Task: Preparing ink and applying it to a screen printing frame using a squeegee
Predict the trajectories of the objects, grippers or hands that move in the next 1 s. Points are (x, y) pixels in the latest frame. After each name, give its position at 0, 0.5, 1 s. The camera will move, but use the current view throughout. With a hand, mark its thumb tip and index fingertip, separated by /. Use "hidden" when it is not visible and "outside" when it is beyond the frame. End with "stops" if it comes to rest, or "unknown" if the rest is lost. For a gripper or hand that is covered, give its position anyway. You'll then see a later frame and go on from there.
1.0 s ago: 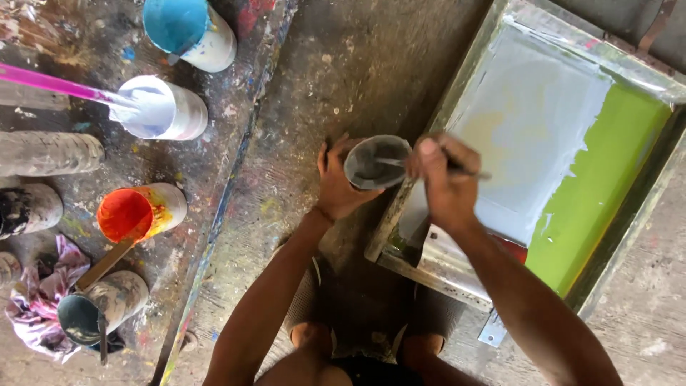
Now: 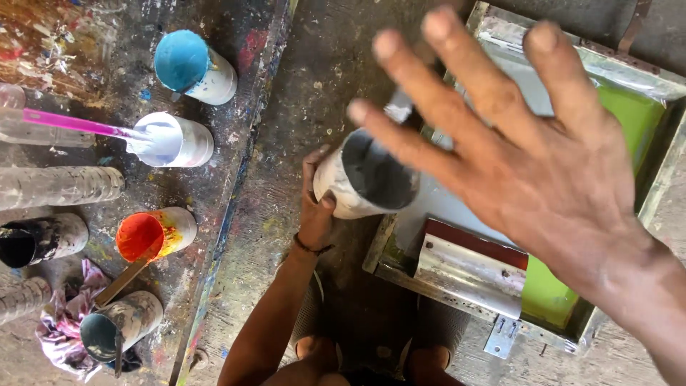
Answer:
gray-stained stirring stick: (400, 107) (509, 121) (495, 149)
left hand: (331, 199)/(331, 150) (297, 162)/(326, 134) (324, 155)/(362, 146)
right hand: (506, 63)/(365, 71) (487, 138)/(494, 89) (464, 142)/(497, 161)

